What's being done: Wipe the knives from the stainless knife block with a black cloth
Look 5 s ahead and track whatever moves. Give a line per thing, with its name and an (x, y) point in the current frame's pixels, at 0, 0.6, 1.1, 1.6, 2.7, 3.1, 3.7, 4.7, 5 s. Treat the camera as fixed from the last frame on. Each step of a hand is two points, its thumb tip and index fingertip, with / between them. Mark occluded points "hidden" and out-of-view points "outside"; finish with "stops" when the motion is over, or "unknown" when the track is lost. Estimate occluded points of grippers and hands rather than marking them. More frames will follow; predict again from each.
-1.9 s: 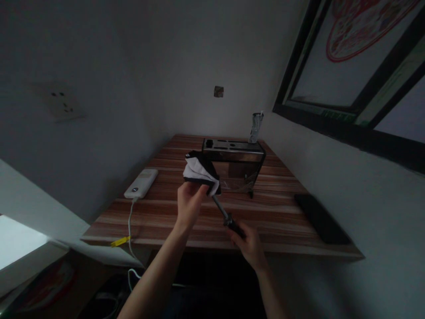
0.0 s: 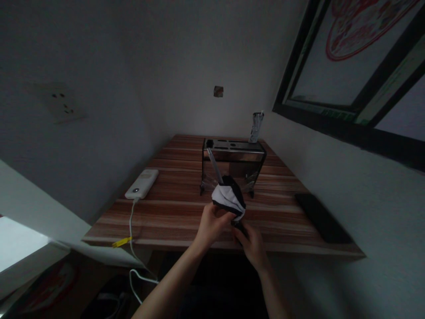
black and white cloth: (229, 197) (228, 198) (213, 180) (192, 155) (208, 171) (223, 190) (225, 199) (202, 172) (189, 153)
honing steel with black handle: (234, 222) (235, 223) (227, 211) (224, 209) (226, 211) (231, 217) (234, 223) (223, 209) (224, 211)
left hand: (235, 212)/(234, 207) (233, 214)/(233, 209) (220, 194)/(218, 190) (199, 167)/(197, 167) (215, 184)/(213, 183) (229, 205)/(228, 201) (232, 215)/(230, 210) (210, 184)/(208, 183) (197, 165)/(193, 165)

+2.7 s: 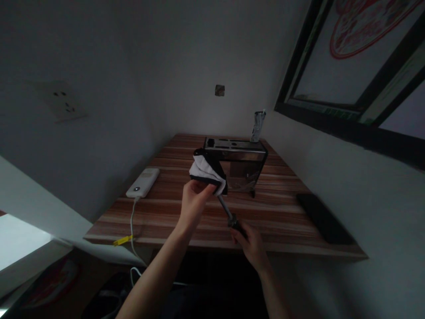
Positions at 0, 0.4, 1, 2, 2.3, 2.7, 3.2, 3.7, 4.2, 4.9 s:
black and white cloth: (209, 170) (223, 190) (226, 199) (203, 171) (190, 152) (191, 148) (215, 177) (225, 198) (221, 199) (196, 172)
honing steel with black handle: (227, 211) (232, 216) (235, 223) (224, 209) (224, 210) (225, 210) (229, 211) (234, 222) (233, 222) (220, 212)
left hand: (215, 183)/(214, 182) (230, 205)/(229, 201) (233, 214)/(231, 209) (211, 183)/(208, 182) (198, 164)/(194, 164) (199, 161)/(197, 163) (222, 190)/(220, 189) (233, 213)/(231, 208) (228, 214)/(226, 209) (203, 184)/(202, 182)

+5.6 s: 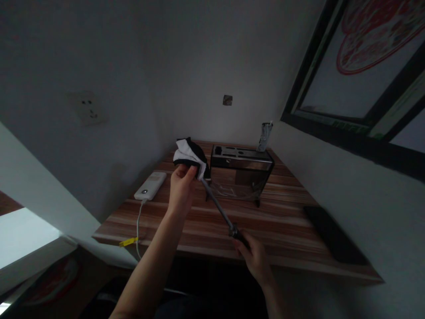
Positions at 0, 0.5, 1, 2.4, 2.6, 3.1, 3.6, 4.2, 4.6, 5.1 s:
black and white cloth: (192, 156) (205, 172) (229, 199) (202, 172) (193, 159) (198, 162) (220, 186) (226, 206) (225, 205) (192, 175)
honing steel with black handle: (226, 220) (228, 219) (237, 226) (227, 217) (226, 217) (228, 217) (232, 220) (237, 230) (236, 228) (226, 219)
left hand: (197, 166)/(194, 166) (212, 183)/(209, 181) (235, 215)/(232, 211) (208, 180)/(205, 181) (200, 168)/(197, 167) (204, 170)/(202, 170) (227, 199)/(224, 197) (235, 220)/(233, 212) (233, 216)/(230, 211) (200, 185)/(198, 184)
right hand: (234, 240)/(233, 244) (235, 238)/(233, 243) (238, 237)/(235, 240) (236, 237)/(233, 240) (236, 237)/(232, 239) (236, 238)/(233, 241) (237, 236)/(234, 241) (238, 235)/(233, 228) (236, 235)/(232, 228) (235, 236)/(231, 232)

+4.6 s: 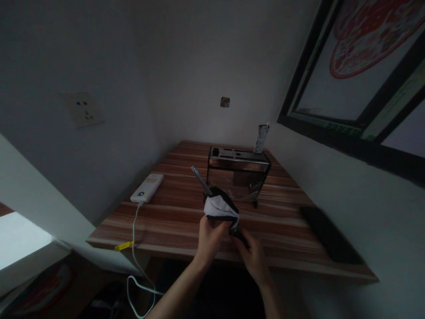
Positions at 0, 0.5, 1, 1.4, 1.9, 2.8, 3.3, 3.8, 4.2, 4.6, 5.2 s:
black and white cloth: (222, 207) (189, 177) (179, 163) (184, 171) (209, 192) (224, 210) (218, 209) (185, 182) (163, 177) (136, 174) (162, 186)
honing steel with black handle: (233, 230) (223, 221) (223, 221) (224, 220) (228, 222) (236, 232) (230, 231) (218, 220) (216, 223) (212, 224) (220, 221)
left hand: (230, 219)/(228, 213) (197, 188)/(195, 186) (183, 171)/(180, 173) (191, 181)/(188, 180) (218, 205)/(217, 202) (233, 225)/(233, 218) (228, 221)/(226, 214) (197, 196)/(196, 191) (173, 188)/(172, 192) (149, 179)/(148, 190) (170, 194)/(168, 192)

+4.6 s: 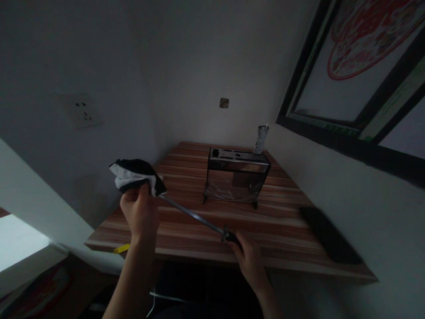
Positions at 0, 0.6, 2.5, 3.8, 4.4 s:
black and white cloth: (136, 175) (162, 188) (213, 224) (215, 228) (215, 228)
honing steel with black handle: (212, 226) (221, 223) hidden (269, 106) (258, 107)
left hand: (149, 181)/(148, 192) (170, 196)/(167, 193) (205, 215)/(206, 207) (209, 217)/(209, 210) (211, 218)/(210, 210)

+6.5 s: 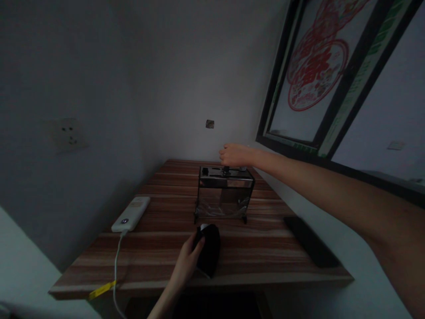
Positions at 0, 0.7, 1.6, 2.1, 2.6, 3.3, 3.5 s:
black and white cloth: (209, 249) (209, 249) (210, 249) (209, 247) (210, 242) (225, 250) (225, 250)
left hand: (204, 239)/(201, 231) (205, 239)/(203, 230) (204, 239)/(201, 230) (201, 235)/(199, 225) (203, 231)/(200, 220) (221, 215)/(222, 207) (240, 195)/(248, 191)
right hand: (226, 162)/(228, 164) (226, 164)/(228, 165) (228, 157)/(226, 156) (226, 209)/(221, 204) (220, 234)/(221, 228) (229, 241)/(226, 231) (228, 243)/(227, 233)

